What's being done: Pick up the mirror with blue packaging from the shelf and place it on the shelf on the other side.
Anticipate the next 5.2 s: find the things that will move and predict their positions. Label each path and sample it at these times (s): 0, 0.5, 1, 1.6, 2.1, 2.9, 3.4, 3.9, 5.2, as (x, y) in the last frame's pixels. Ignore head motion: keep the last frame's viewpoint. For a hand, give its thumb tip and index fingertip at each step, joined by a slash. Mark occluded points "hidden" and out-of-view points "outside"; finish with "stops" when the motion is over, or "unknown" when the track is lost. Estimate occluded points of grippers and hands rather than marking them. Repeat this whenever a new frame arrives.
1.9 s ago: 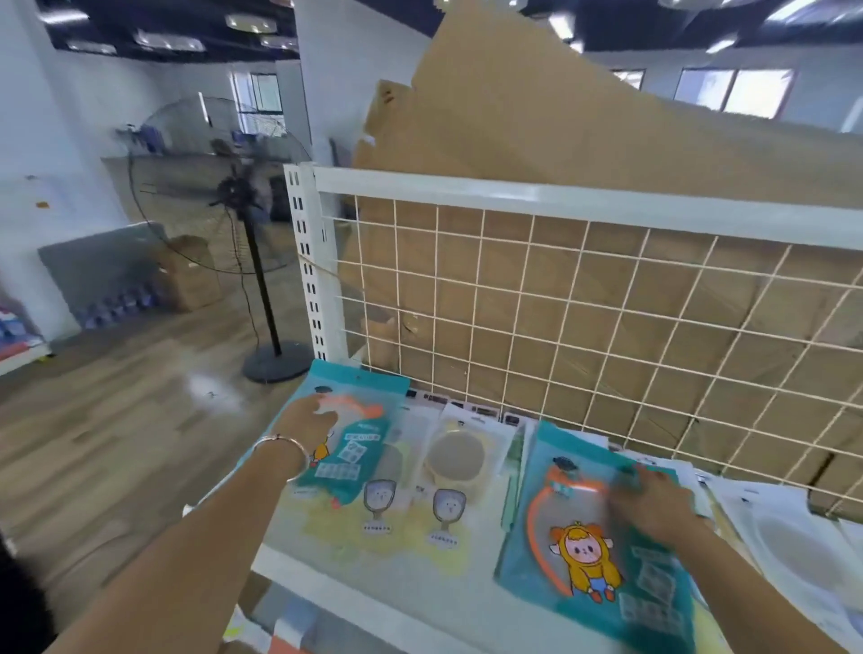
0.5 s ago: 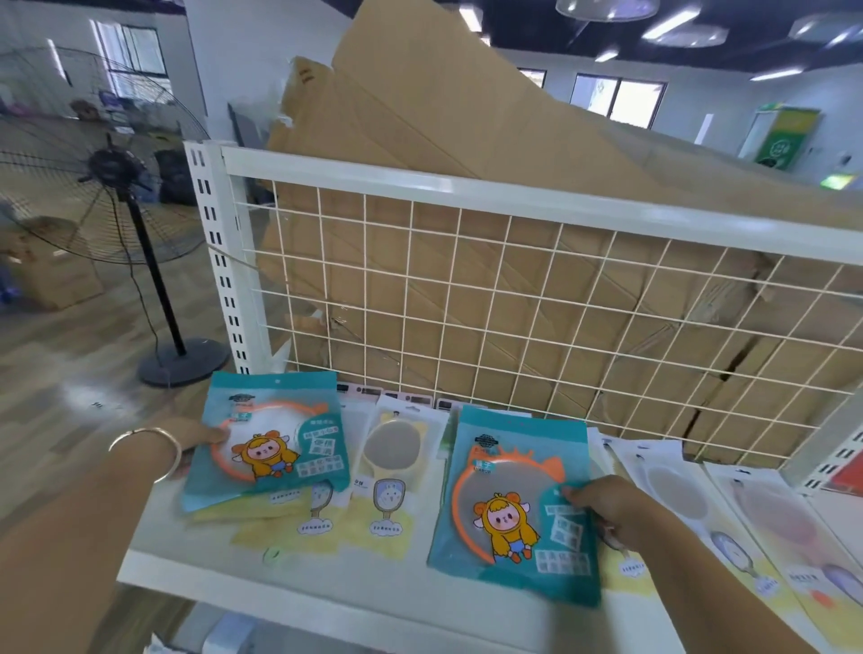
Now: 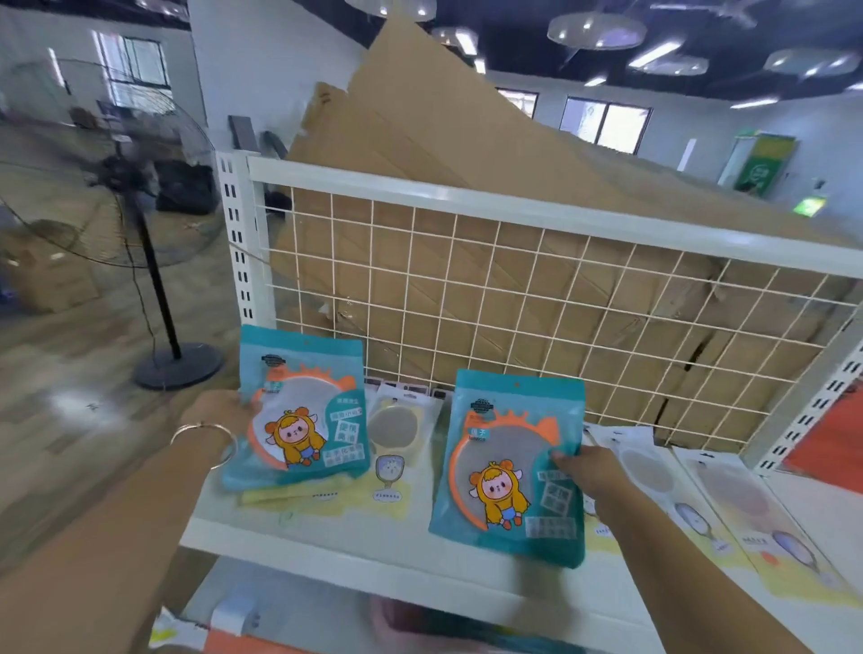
blue packaged orange mirror: (302, 409) (398, 338) (767, 358) outside outside outside outside outside outside
blue packaged orange mirror: (511, 465) (616, 422) outside hidden hidden outside outside outside outside
left hand: (257, 398)/(251, 419) (356, 341)/(358, 343) (693, 341)/(688, 363) outside outside outside outside outside outside
right hand: (553, 456)/(555, 461) (677, 429)/(667, 447) outside unknown

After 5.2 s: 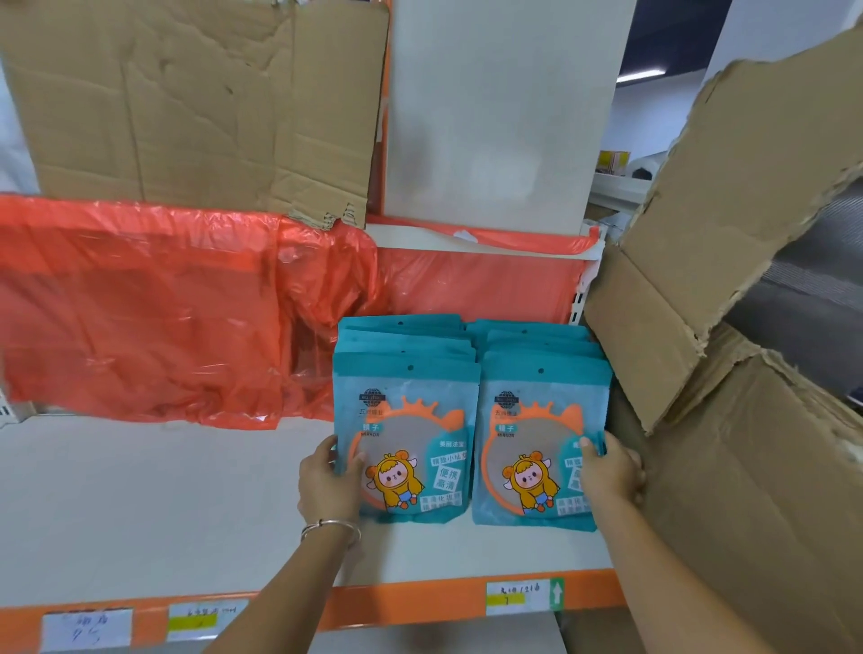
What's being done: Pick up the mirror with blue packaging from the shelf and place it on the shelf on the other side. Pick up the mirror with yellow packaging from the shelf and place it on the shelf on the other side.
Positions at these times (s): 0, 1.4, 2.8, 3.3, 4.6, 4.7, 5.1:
left hand: (365, 448)/(338, 434) outside outside outside outside outside outside
right hand: (586, 437)/(599, 434) outside outside outside outside outside outside

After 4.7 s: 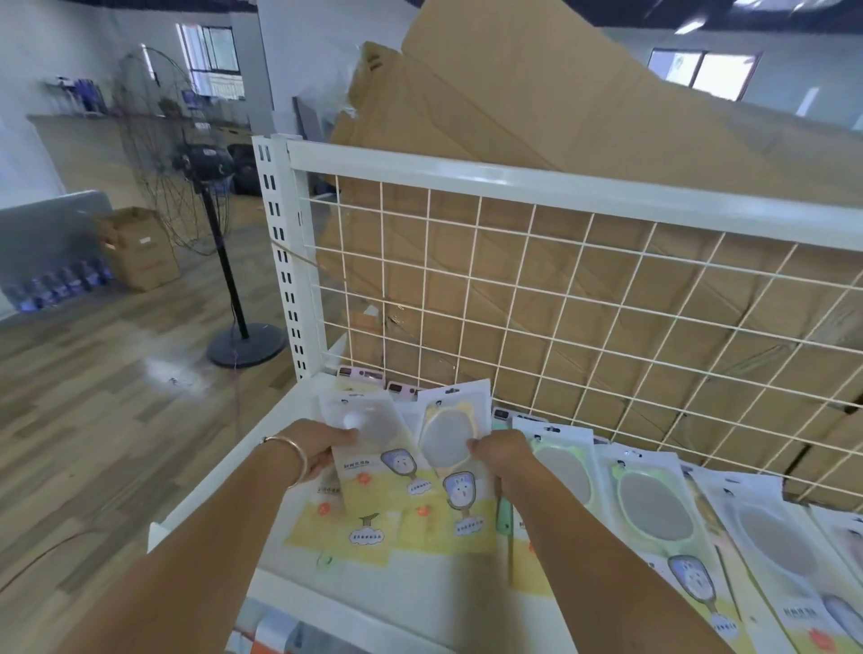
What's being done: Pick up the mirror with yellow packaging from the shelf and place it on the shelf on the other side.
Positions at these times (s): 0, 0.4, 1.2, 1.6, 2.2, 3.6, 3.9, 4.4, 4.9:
yellow packaged pink mirror: (376, 452) (444, 460) outside outside outside outside outside outside outside
yellow packaged yellow mirror: (452, 463) (534, 475) outside hidden outside outside outside outside outside
left hand: (357, 440)/(346, 448) (448, 429)/(436, 435) outside outside outside outside outside outside outside
right hand: (473, 430)/(477, 453) (562, 457)/(572, 470) unknown

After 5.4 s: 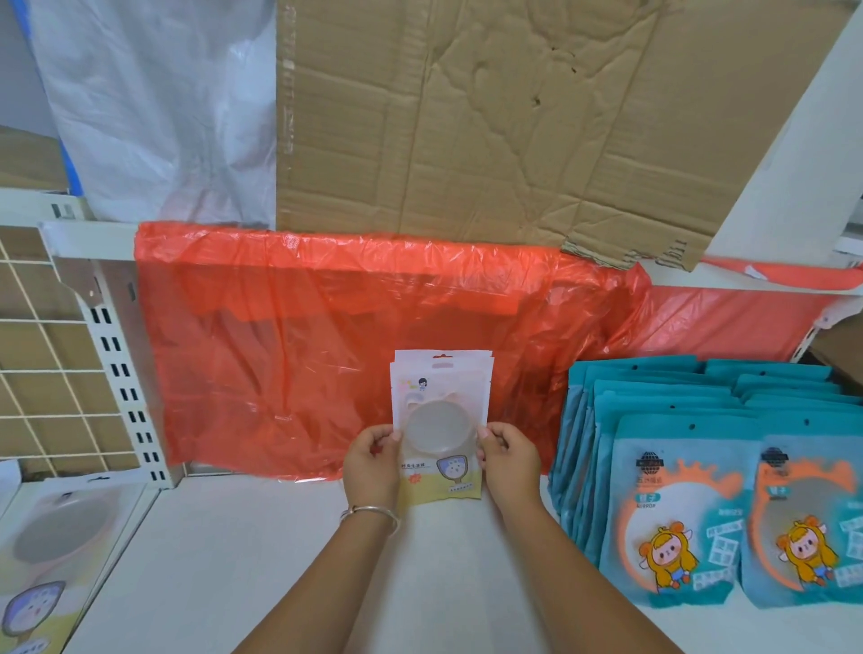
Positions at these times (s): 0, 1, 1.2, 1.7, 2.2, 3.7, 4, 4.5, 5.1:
yellow packaged pink mirror: (441, 429) (441, 424) (442, 425) (438, 383) stops
left hand: (394, 434)/(398, 430) (395, 439)/(400, 439) (393, 439)/(398, 436) (336, 469)/(337, 453) outside outside outside outside outside
right hand: (483, 431)/(476, 437) (485, 416)/(479, 415) (485, 419)/(483, 413) (424, 470)/(418, 467) outside outside outside outside outside

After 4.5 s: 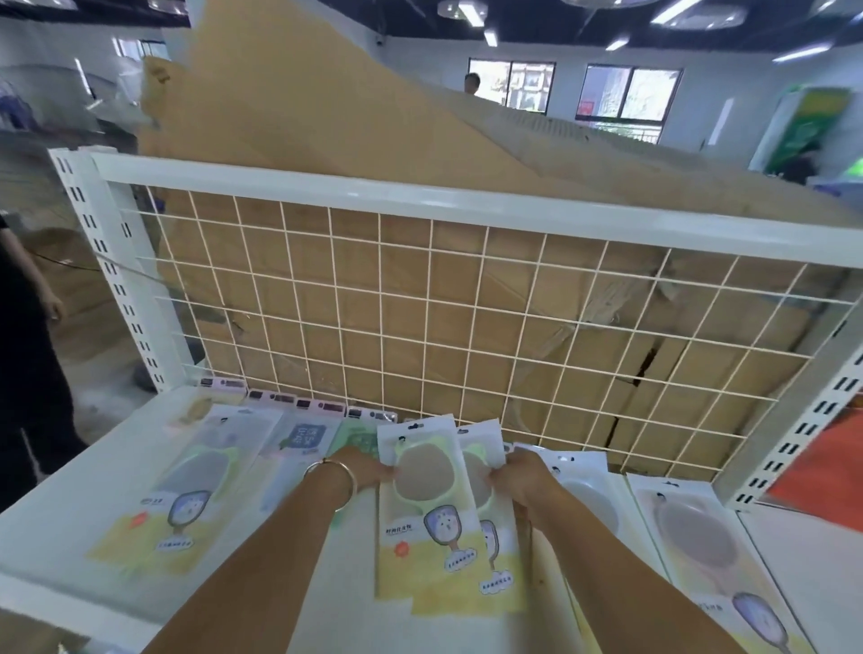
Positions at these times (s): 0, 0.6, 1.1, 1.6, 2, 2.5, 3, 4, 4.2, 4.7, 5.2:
yellow packaged green mirror: (427, 506) (478, 511) (645, 464) outside outside outside outside outside outside outside outside
yellow packaged green mirror: (488, 516) (537, 501) (830, 524) outside outside outside outside hidden hidden outside outside
left hand: (401, 468)/(374, 474) (446, 478)/(424, 479) (617, 438)/(599, 455) outside outside outside outside outside outside outside outside
right hand: (489, 477)/(482, 472) (544, 481)/(546, 493) outside outside outside outside outside outside outside outside outside

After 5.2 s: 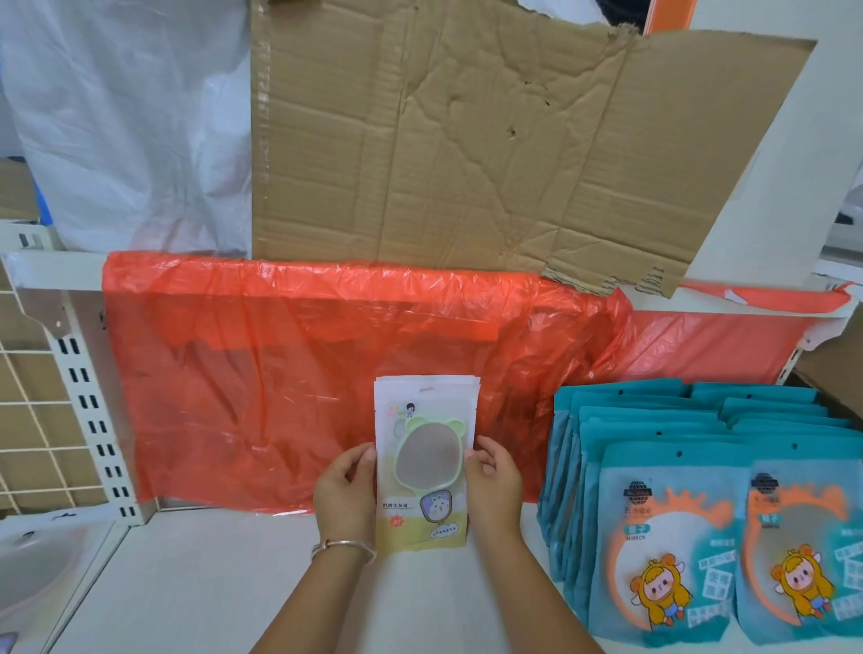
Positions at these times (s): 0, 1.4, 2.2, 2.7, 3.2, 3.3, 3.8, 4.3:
left hand: (371, 452)/(379, 444) (293, 544)/(267, 526) outside unknown
right hand: (469, 454)/(474, 436) (460, 521)/(489, 494) outside outside outside outside outside outside

